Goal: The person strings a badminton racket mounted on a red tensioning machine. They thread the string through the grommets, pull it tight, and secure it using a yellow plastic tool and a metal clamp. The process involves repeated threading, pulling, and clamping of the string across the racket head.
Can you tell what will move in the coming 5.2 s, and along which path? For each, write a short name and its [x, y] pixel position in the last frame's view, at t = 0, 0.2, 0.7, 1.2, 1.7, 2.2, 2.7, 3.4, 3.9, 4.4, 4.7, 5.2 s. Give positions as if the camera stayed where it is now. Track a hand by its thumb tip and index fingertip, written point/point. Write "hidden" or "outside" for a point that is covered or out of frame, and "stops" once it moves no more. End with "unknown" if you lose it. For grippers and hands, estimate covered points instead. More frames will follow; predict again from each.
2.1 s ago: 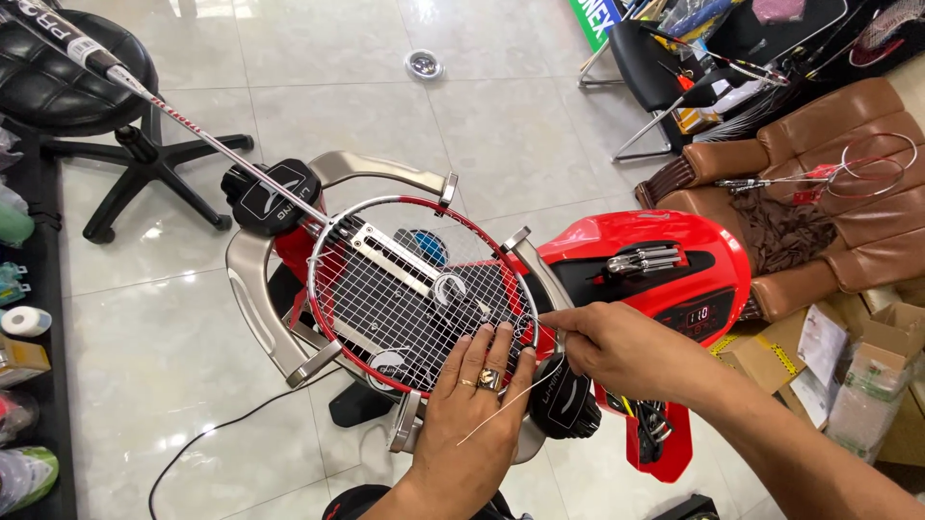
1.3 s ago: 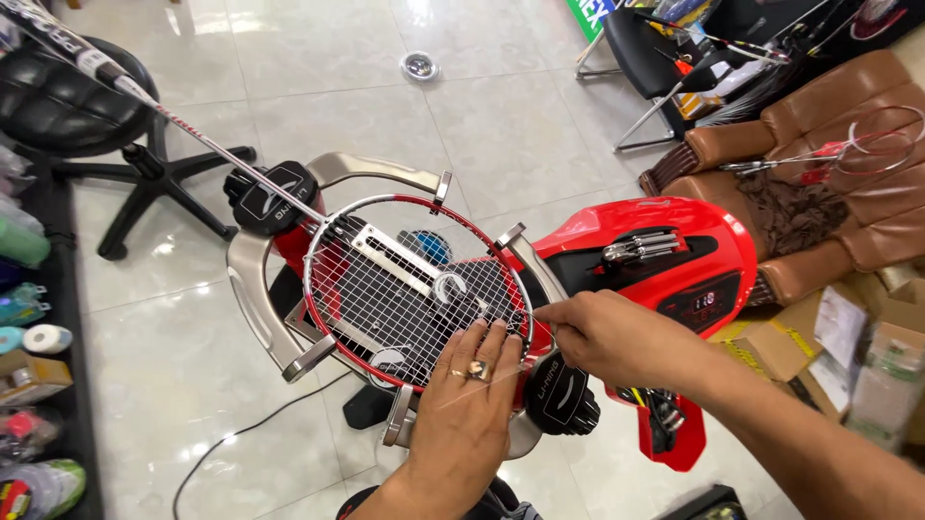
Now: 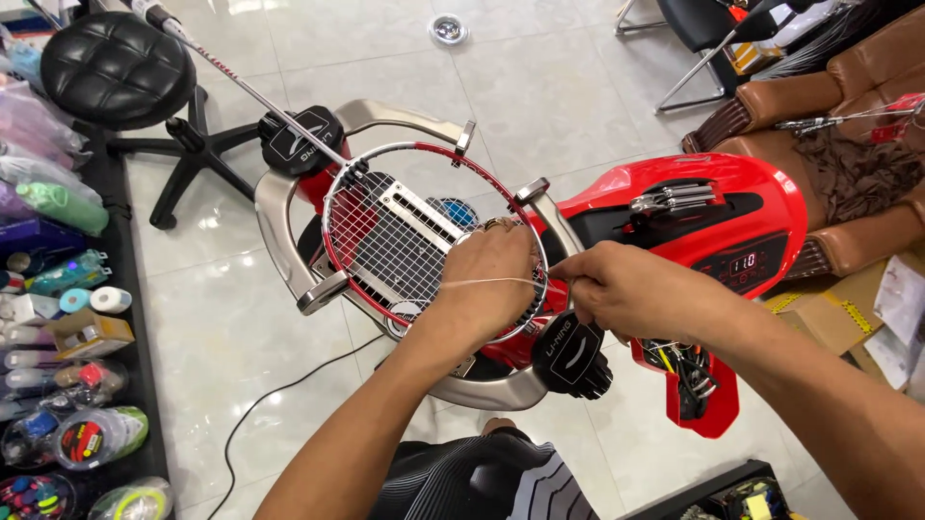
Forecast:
red and white badminton racket: [429, 240] [427, 240] [425, 241] [422, 238] [423, 235] [443, 235] [449, 240] [485, 218] [521, 234] [532, 242] stops
silver racket mounting turntable: [423, 260] [422, 260] [418, 260] [413, 259] [419, 259] [439, 258] [450, 261] [486, 239] [517, 252] [525, 256] stops
white racket string: [499, 280] [497, 281] [494, 285] [515, 238] [473, 336] stops
black-handled stringing awl: hidden hidden hidden [628, 331] [617, 314] [579, 230] [534, 266] [517, 293] [504, 284] stops
left hand: [527, 258]/[523, 256] [528, 262]/[521, 258] [529, 263]/[521, 261] [527, 265]/[519, 267] [523, 283]/[514, 276] [496, 352]/[507, 319] [511, 378]/[493, 374] [449, 384]/[411, 360] [398, 355]/[410, 315] [386, 332]/[401, 309] [388, 329]/[395, 316] [386, 328]/[395, 314]
right hand: [581, 289]/[572, 315] [580, 285]/[558, 293] [572, 286]/[561, 312] [561, 279]/[555, 308] [594, 272]/[565, 252] [562, 250]/[532, 234] [532, 288]/[496, 298] [519, 308]/[485, 315] [493, 300]/[462, 300] [489, 298]/[458, 292] stops

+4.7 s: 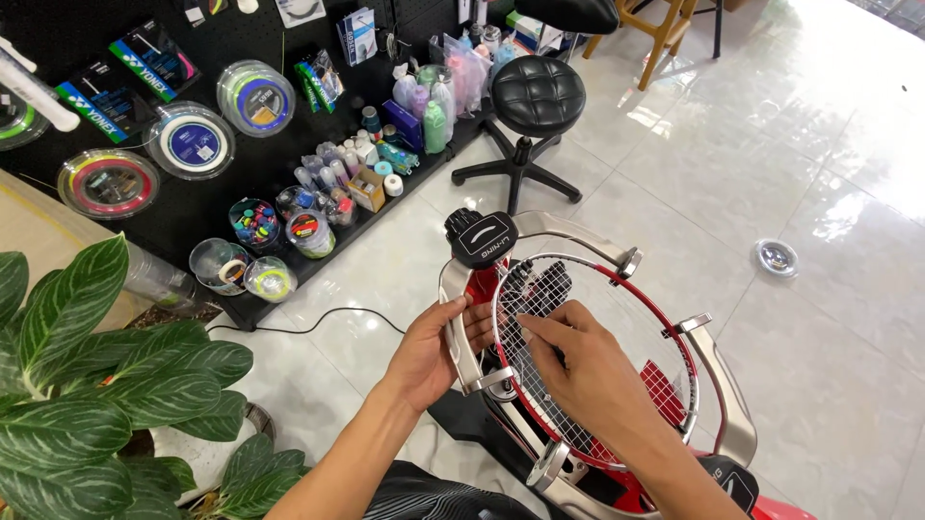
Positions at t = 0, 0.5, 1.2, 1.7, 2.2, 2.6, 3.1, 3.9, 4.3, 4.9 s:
right hand: [532, 344]/[519, 325] [536, 343]/[521, 323] [537, 341]/[523, 323] [538, 340]/[522, 324] [537, 338]/[521, 323] [534, 339]/[521, 323] [538, 340]/[521, 324] [538, 340]/[519, 324] [531, 344]/[511, 325] [517, 359]/[510, 324]

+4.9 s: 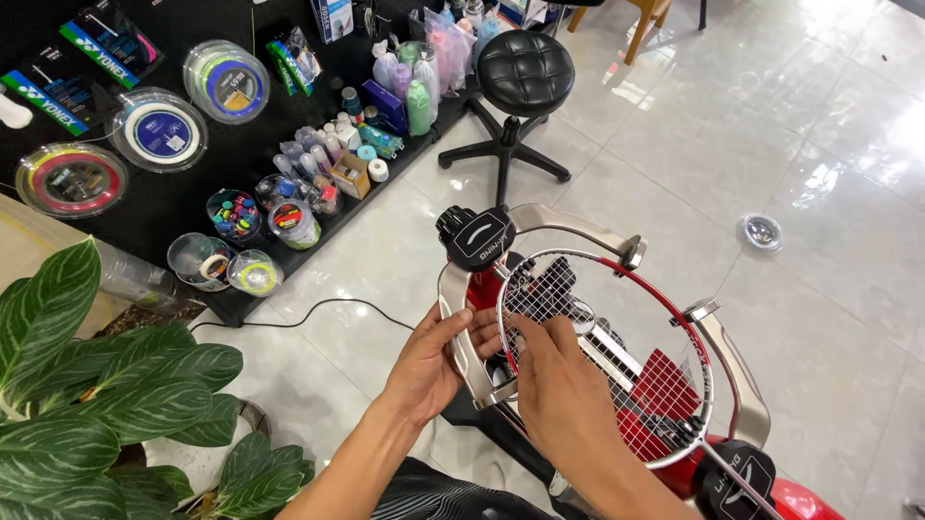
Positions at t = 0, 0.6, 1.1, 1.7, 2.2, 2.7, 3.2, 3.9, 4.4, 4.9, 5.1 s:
red and white badminton racket: [610, 360] [613, 356] [615, 352] [654, 341] [664, 338] [674, 327] [686, 324] [685, 318] [671, 309] [664, 296] [660, 297]
silver racket mounting turntable: [598, 367] [602, 363] [603, 362] [637, 347] [648, 344] [656, 334] [667, 331] [667, 325] [656, 318] [650, 307] [646, 309]
white racket string: hidden hidden hidden [544, 274] [550, 286] [558, 298] [575, 304] [572, 311] [559, 306] [548, 304] [545, 309]
black-handled stringing awl: hidden hidden hidden [582, 314] [586, 314] [615, 323] [623, 327] [616, 325] [596, 311] [605, 308] [596, 332]
left hand: [466, 317]/[479, 293] [468, 315]/[480, 297] [466, 319]/[478, 303] [547, 281]/[549, 275] [549, 290]/[549, 290] [552, 297]/[557, 297] [565, 308]/[575, 302] [565, 311]/[572, 309] [555, 310]/[558, 305] [546, 311]/[549, 306] [544, 316]/[550, 310]
right hand: [524, 354]/[516, 318] [525, 358]/[523, 317] [572, 364]/[561, 345] [557, 326]/[557, 323] [571, 326]/[570, 325] [578, 328]/[584, 312] [595, 329]/[600, 327] [593, 332]/[594, 337] [580, 318]/[584, 325] [589, 315]/[584, 313] [575, 341]/[577, 336]

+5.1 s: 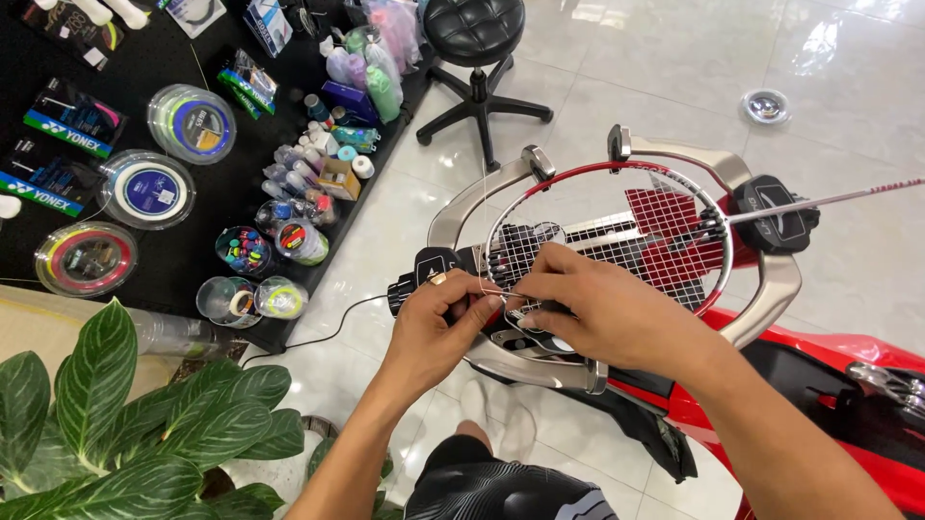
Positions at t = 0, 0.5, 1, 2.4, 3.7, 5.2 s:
red and white badminton racket: [611, 253] [596, 249] [568, 251] [583, 260] [586, 261] [597, 273]
silver racket mounting turntable: [600, 269] [584, 264] [552, 265] [567, 274] [572, 274] [582, 284]
white racket string: [499, 293] [512, 283] [503, 291] [476, 300] [523, 287] [512, 336]
black-handled stringing awl: [549, 306] [554, 324] [520, 371] [594, 398] [597, 341] hidden
left hand: [498, 302]/[503, 294] [488, 318]/[494, 305] [469, 326]/[477, 315] [489, 334]/[496, 335] [487, 318]/[492, 302] [490, 322]/[496, 310]
right hand: [529, 321]/[532, 314] [532, 330]/[538, 317] [499, 344]/[514, 336] [556, 408]/[586, 345] [600, 375]/[563, 329] [564, 395]/[554, 331]

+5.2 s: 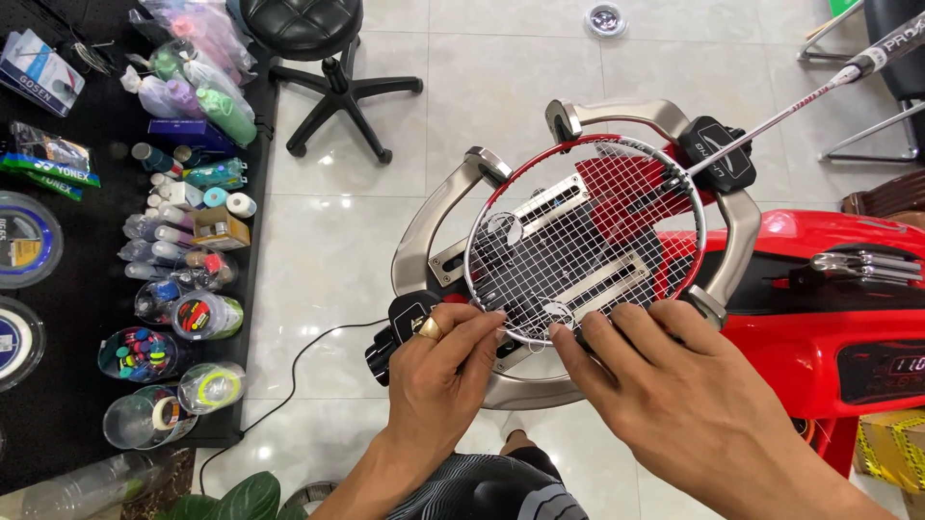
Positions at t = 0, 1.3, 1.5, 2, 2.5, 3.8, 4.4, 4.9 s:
white racket string: [526, 339] [577, 313] [586, 314] [587, 310] [505, 334] [472, 321] [481, 310] [519, 326]
black-handled stringing awl: hidden [610, 314] [616, 303] [621, 294] [620, 287] hidden [499, 405] [493, 400]
left hand: [496, 332]/[499, 317] [497, 332]/[499, 313] [495, 330]/[500, 313] [496, 327]/[499, 311] [494, 344]/[496, 334] [482, 318]/[488, 310] [495, 331]/[501, 301] [509, 322]/[519, 307]
right hand: [603, 382]/[570, 318] [621, 354]/[570, 318] [631, 337]/[567, 325] [632, 337]/[566, 320] [637, 329]/[568, 316] [511, 428]/[477, 421] [528, 349]/[536, 329] [523, 343]/[534, 328]

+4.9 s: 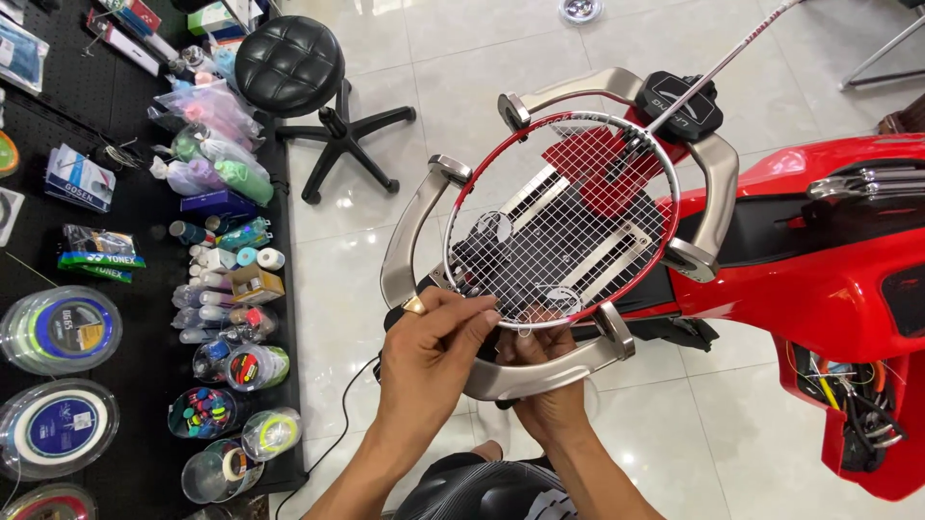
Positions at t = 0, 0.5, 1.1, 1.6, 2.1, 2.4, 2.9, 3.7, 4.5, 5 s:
white racket string: [509, 322] [527, 324] [519, 326] [519, 330] [528, 331] [521, 335] [532, 330] [535, 328] [538, 328] [545, 293]
black-handled stringing awl: [504, 400] [510, 401] [531, 400] [547, 397] [550, 385] [561, 394] [552, 407] [541, 407] [543, 407] [545, 416]
left hand: [490, 320]/[497, 304] [509, 327]/[514, 310] [503, 334]/[511, 315] [498, 336]/[506, 317] [517, 334]/[517, 318] [507, 342]/[506, 301] [507, 336]/[515, 317] [510, 337]/[521, 319] [529, 331]/[537, 321] [503, 238]/[506, 234]
right hand: [522, 338]/[531, 321] [545, 343]/[560, 336] [546, 336]/[539, 323] [549, 341]/[545, 337] [538, 328]/[531, 320] [544, 341]/[542, 331] [540, 346]/[530, 347] [533, 339]/[522, 335] [529, 341]/[518, 336] [545, 338]/[524, 336]

